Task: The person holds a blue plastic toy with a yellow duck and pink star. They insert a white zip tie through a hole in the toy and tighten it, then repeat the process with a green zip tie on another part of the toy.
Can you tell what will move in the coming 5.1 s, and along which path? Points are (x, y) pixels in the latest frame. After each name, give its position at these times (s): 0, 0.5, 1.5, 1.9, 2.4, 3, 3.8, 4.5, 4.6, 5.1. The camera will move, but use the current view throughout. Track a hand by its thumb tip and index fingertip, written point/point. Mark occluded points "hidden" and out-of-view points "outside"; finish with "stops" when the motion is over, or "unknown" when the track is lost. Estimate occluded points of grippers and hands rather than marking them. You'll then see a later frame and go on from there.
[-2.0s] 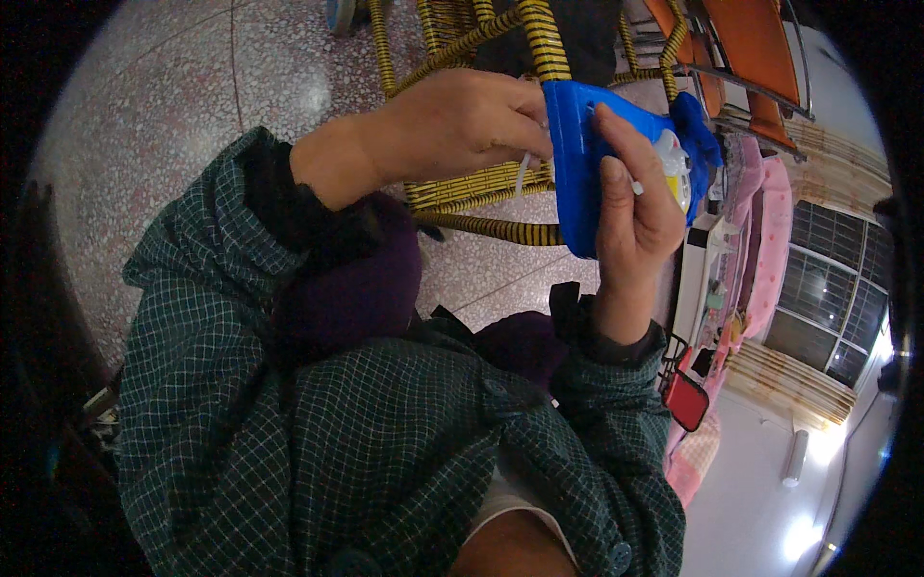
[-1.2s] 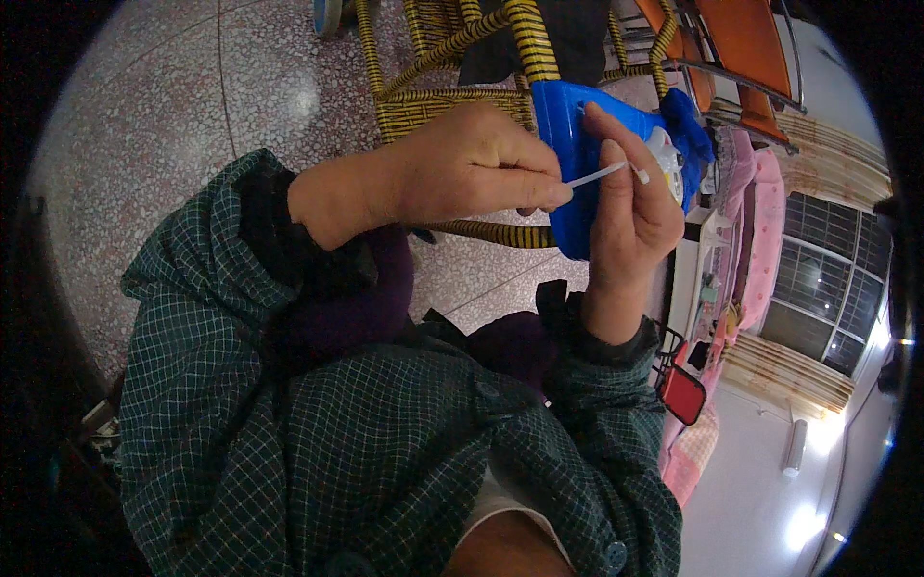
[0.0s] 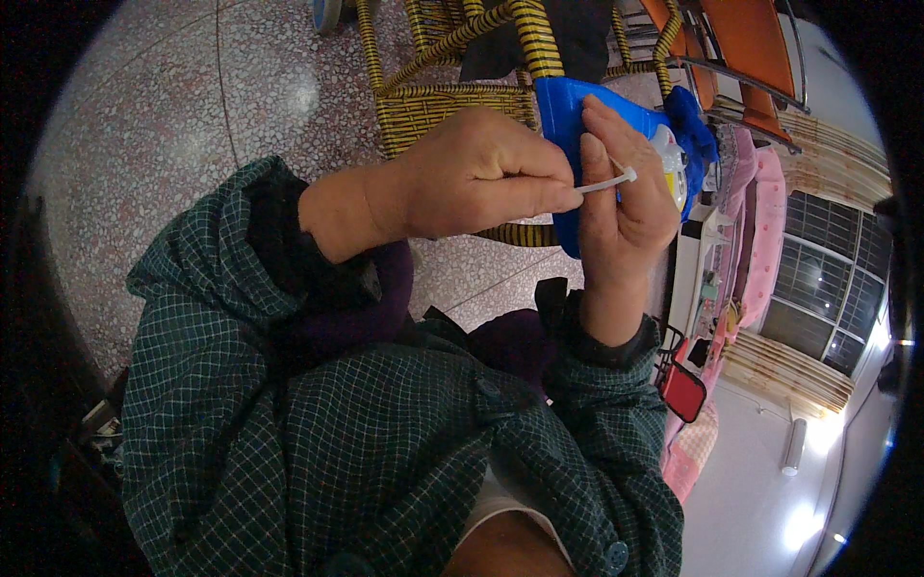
white zip tie: (601, 185) (575, 153) (575, 106) (497, 125) (518, 129) (487, 114) (450, 91) (523, 107) stops
left hand: (560, 206)/(538, 205) (554, 171)/(563, 144) (538, 140)/(537, 128) (446, 102)/(443, 95) (458, 144)/(460, 135) (462, 144)/(443, 148) (434, 140)/(427, 144) (509, 137)/(498, 146) (508, 135)/(497, 143) (511, 127)/(506, 134)
right hand: (580, 142)/(591, 120) (557, 164)/(550, 114) (533, 173)/(542, 127) (533, 190)/(533, 133) (595, 208)/(629, 165) (596, 224)/(622, 191) (593, 214)/(615, 195) (609, 205)/(622, 182) (610, 208)/(623, 185) (547, 182)/(595, 114)

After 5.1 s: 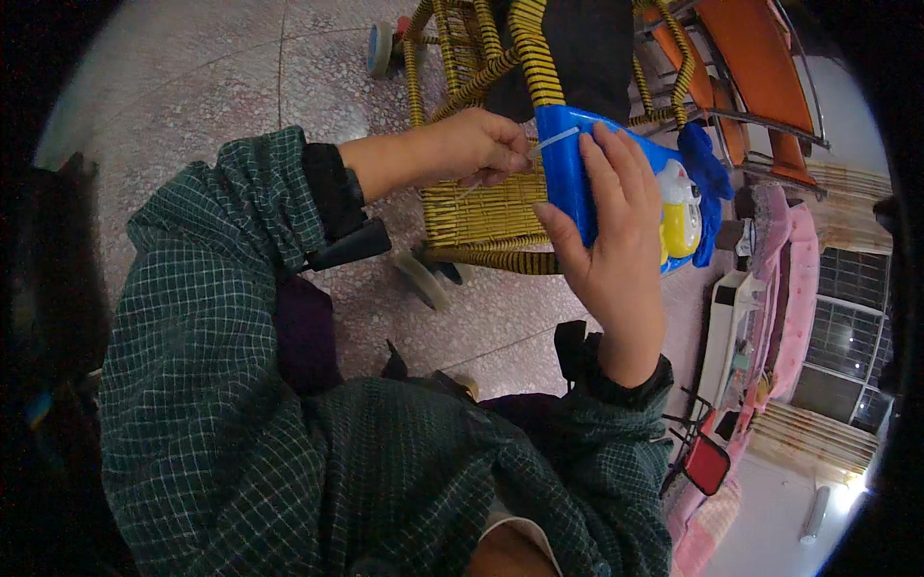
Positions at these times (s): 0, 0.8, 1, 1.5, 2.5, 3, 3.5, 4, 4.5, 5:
white zip tie: (543, 144) (549, 213) (546, 208) (538, 193) (479, 143) (473, 143) (484, 157) (515, 176) (527, 179) (552, 180)
left hand: (526, 164)/(521, 171) (506, 215)/(510, 216) (507, 210)/(509, 211) (497, 199)/(496, 206) (454, 176)/(439, 187) (423, 193)/(413, 202) (462, 198)/(471, 191) (501, 188)/(493, 187) (518, 192)/(506, 197) (533, 188)/(528, 189)
right hand: (550, 209)/(592, 140) (563, 234)/(595, 165) (574, 231)/(595, 168) (463, 277)/(463, 247) (445, 233)/(465, 213) (467, 191)/(446, 180) (448, 202)/(429, 203) (446, 216)/(452, 221) (442, 236)/(455, 239) (494, 228)/(470, 243)

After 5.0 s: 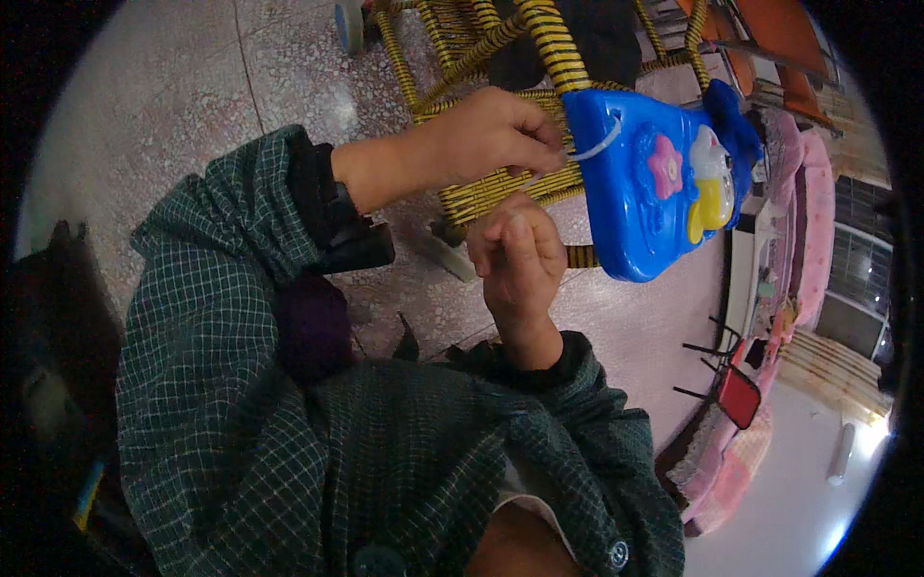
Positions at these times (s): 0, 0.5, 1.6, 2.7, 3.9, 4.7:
left hand: (554, 166)/(547, 165) (566, 167)/(564, 163) (574, 170)/(564, 173) (591, 122)/(607, 117) (586, 127)/(622, 119) (582, 120)/(609, 115)
right hand: (519, 221)/(494, 237) (530, 205)/(506, 215) (512, 238)/(508, 195) (540, 208)/(523, 239) (518, 234)/(529, 241) (505, 232)/(530, 261)

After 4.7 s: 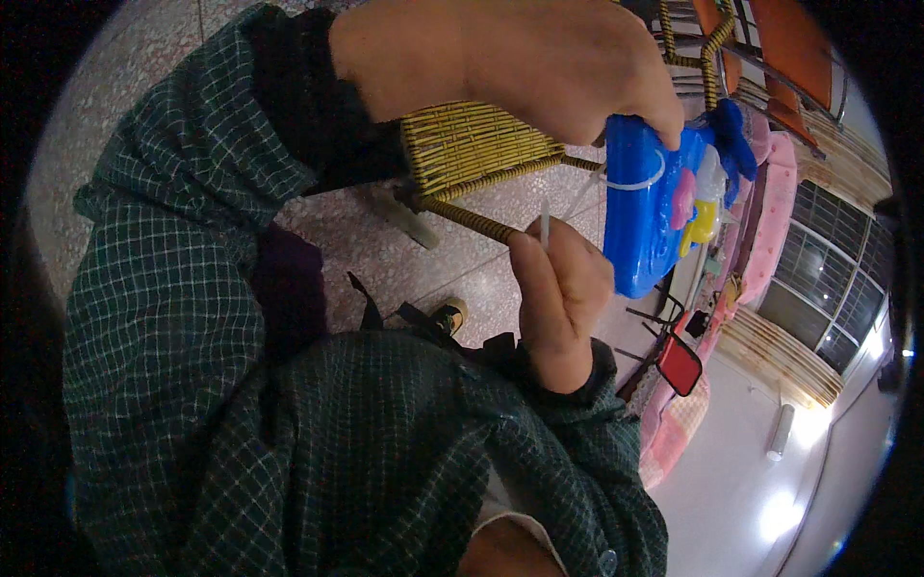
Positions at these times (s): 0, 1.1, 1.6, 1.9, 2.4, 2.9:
left hand: (616, 132)/(649, 137) (602, 198)/(580, 207) (584, 185)/(575, 199) (575, 183)/(570, 190) (580, 187)/(571, 194) (616, 165)/(594, 190)
right hand: (510, 238)/(532, 269) (464, 275)/(491, 259) (598, 210)/(662, 163) (601, 200)/(661, 160) (612, 198)/(663, 159) (636, 204)/(670, 166)

